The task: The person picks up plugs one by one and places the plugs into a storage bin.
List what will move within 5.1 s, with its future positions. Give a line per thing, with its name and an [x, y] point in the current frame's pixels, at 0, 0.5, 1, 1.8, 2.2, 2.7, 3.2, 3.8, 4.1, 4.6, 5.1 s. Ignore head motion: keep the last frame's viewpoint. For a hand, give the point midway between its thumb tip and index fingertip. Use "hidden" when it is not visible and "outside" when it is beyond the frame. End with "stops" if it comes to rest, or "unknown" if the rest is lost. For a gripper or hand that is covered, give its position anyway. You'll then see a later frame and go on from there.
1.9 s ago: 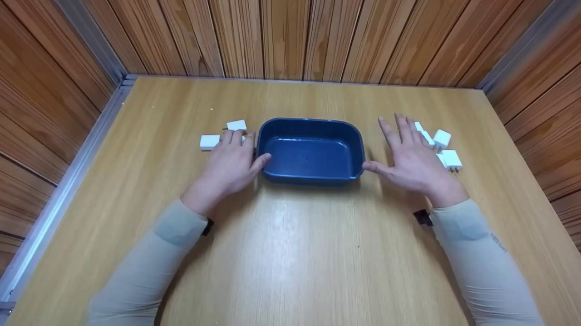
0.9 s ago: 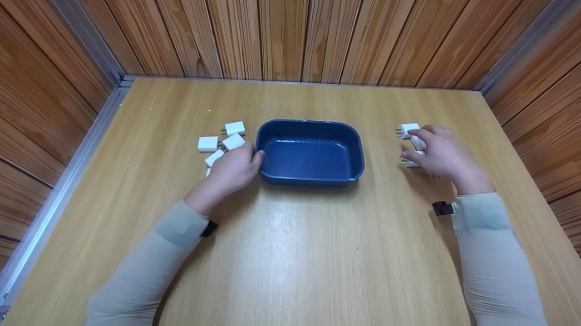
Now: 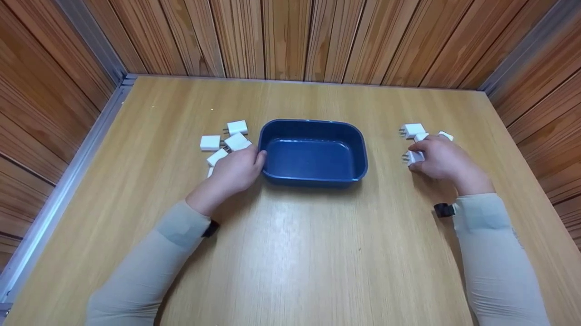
white plug adapter: [416, 158] [408, 154] [403, 149] [381, 146] [368, 144] [346, 146] [321, 152] [300, 160] [293, 162] [284, 165] [279, 164]
right hand: [413, 160] [406, 155] [403, 145] [381, 142] [368, 141] [347, 142] [323, 149] [301, 162] [295, 168] [286, 168] [281, 163]

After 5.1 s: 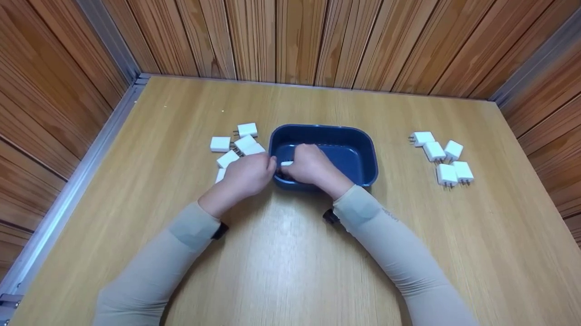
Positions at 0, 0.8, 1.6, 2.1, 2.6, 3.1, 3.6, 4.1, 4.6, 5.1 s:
right hand: [289, 167] [288, 170] [291, 169] [307, 157] [338, 148] [376, 135] [418, 126] [422, 133] [418, 135] [419, 139]

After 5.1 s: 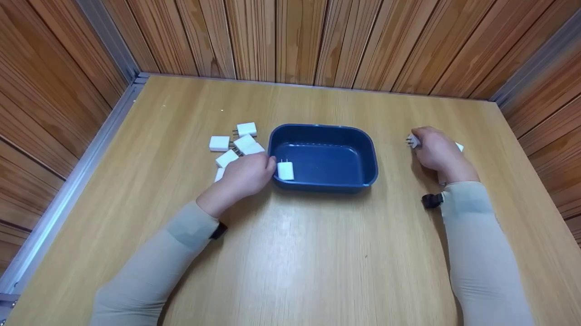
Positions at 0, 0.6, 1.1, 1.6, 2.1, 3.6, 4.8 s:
white plug adapter: [415, 140] [410, 143] [408, 138] [394, 133] [379, 134] [344, 161] [312, 167]
right hand: [419, 139] [410, 143] [407, 136] [392, 131] [379, 131] [343, 155] [311, 164]

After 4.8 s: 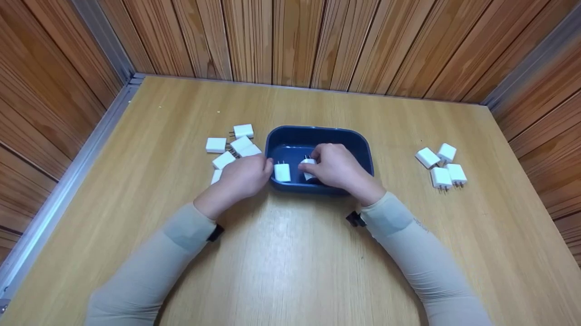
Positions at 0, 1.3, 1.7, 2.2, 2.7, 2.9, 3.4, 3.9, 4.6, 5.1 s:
white plug adapter: [310, 168] [300, 171] [299, 171] stops
right hand: [308, 166] [300, 174] [300, 173] [301, 169] [303, 169] [305, 167] [309, 159] [318, 151] [346, 145] [366, 134]

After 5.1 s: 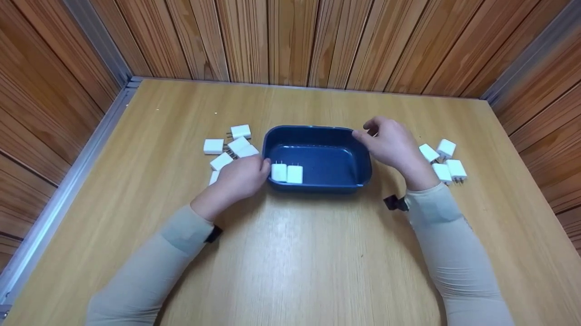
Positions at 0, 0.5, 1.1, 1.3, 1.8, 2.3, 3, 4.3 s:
white plug adapter: [428, 153] [428, 153] [428, 153] [428, 153] [428, 153] hidden hidden [376, 125]
right hand: [363, 131] [389, 121] [420, 134] [422, 142] [427, 149] [422, 153] [418, 152] [378, 122]

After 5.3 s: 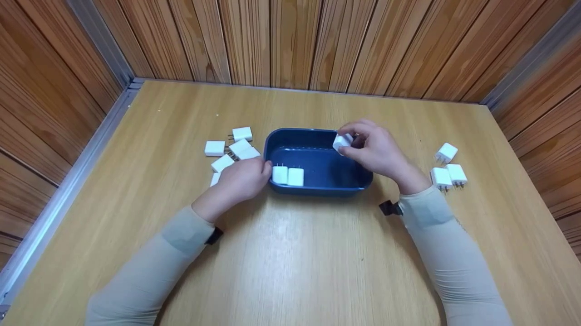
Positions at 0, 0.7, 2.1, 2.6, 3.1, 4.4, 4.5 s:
white plug adapter: [342, 142] [326, 160] [316, 176] [313, 178] stops
right hand: [343, 142] [326, 161] [317, 178] [315, 178] [313, 177] [335, 150] [337, 147]

